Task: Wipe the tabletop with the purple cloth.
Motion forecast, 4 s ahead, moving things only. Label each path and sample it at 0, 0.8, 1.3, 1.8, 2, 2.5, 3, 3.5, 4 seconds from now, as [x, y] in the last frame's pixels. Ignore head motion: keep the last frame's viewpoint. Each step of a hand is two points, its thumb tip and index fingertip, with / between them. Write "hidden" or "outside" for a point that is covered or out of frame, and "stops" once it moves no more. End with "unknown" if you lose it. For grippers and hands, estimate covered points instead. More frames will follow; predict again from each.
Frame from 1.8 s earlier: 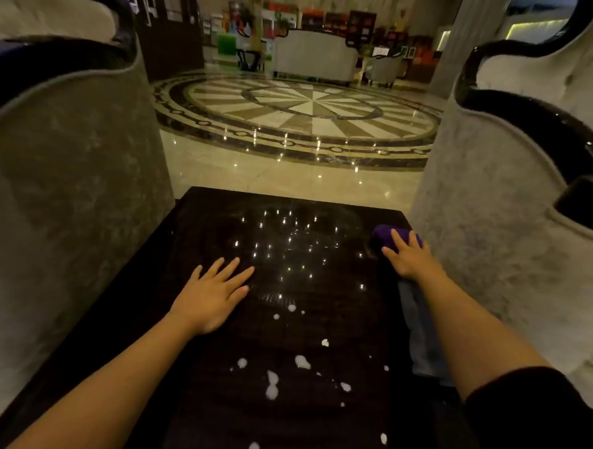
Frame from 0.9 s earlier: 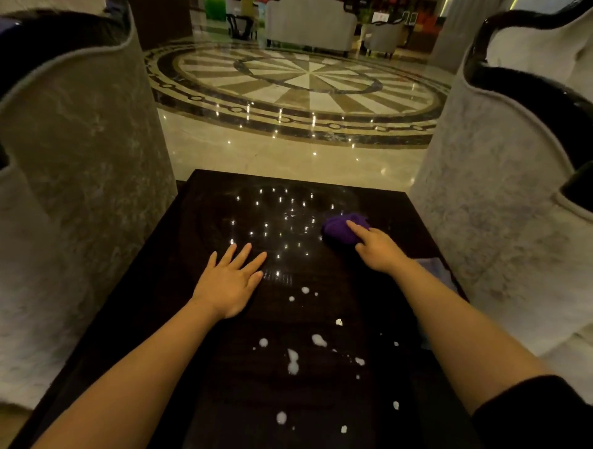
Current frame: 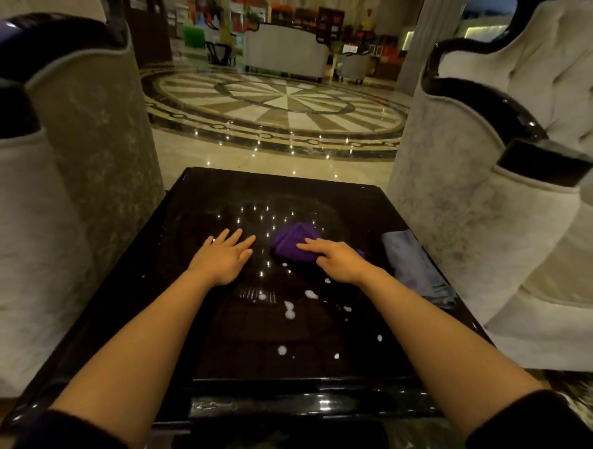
purple cloth: [297, 243] [260, 316] [258, 392] [325, 277] [343, 249] [338, 266] [318, 311] [264, 414] [323, 266]
left hand: [249, 249]/[251, 233] [241, 269]/[242, 249] [242, 279]/[240, 258] stops
right hand: [319, 257]/[296, 243] [290, 329]/[261, 318] [301, 388]/[264, 386] [354, 265]/[331, 248] [362, 247]/[347, 237] [353, 276]/[337, 253] [332, 327]/[317, 297] [303, 418]/[259, 388] [339, 271]/[322, 246]

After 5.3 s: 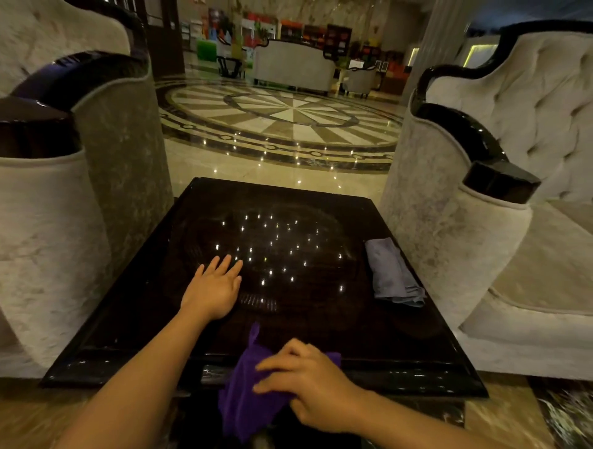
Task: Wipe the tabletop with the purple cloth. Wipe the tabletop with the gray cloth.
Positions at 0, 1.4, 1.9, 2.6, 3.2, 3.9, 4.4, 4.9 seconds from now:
purple cloth: [254, 387] [345, 201] [347, 212] [348, 216] [360, 224] stops
gray cloth: [394, 272] [394, 272] [394, 272] [394, 272] [381, 264] [344, 242] [320, 247] [267, 279]
left hand: [238, 275]/[239, 257] [255, 261]/[248, 245] [255, 262]/[256, 237] [254, 261]/[255, 243] [253, 261]/[254, 243] [230, 267]/[236, 248] [224, 271]/[232, 253] [222, 273]/[230, 254]
right hand: [284, 387]/[249, 378] [352, 204]/[354, 195] [342, 216]/[357, 209] [354, 223]/[360, 207] [372, 259]/[377, 243] [334, 235]/[333, 217] [309, 247]/[313, 232] [254, 289]/[246, 269]

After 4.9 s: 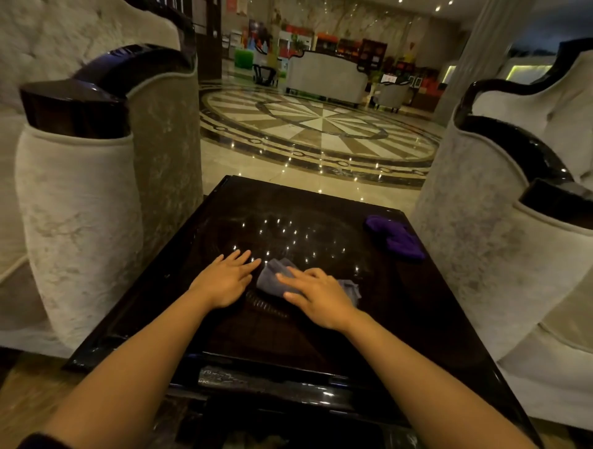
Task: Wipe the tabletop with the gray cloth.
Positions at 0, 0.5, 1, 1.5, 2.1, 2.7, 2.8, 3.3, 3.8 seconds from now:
gray cloth: [301, 283] [268, 343] [313, 286] [380, 274] [359, 311] [297, 370] [284, 372] [383, 261] [404, 278]
right hand: [283, 293]/[275, 271] [253, 364]/[232, 335] [309, 298]/[295, 274] [366, 277]/[366, 255] [345, 322]/[336, 298] [283, 393]/[268, 361] [271, 389]/[255, 360] [389, 244]/[383, 231] [390, 268]/[405, 258]

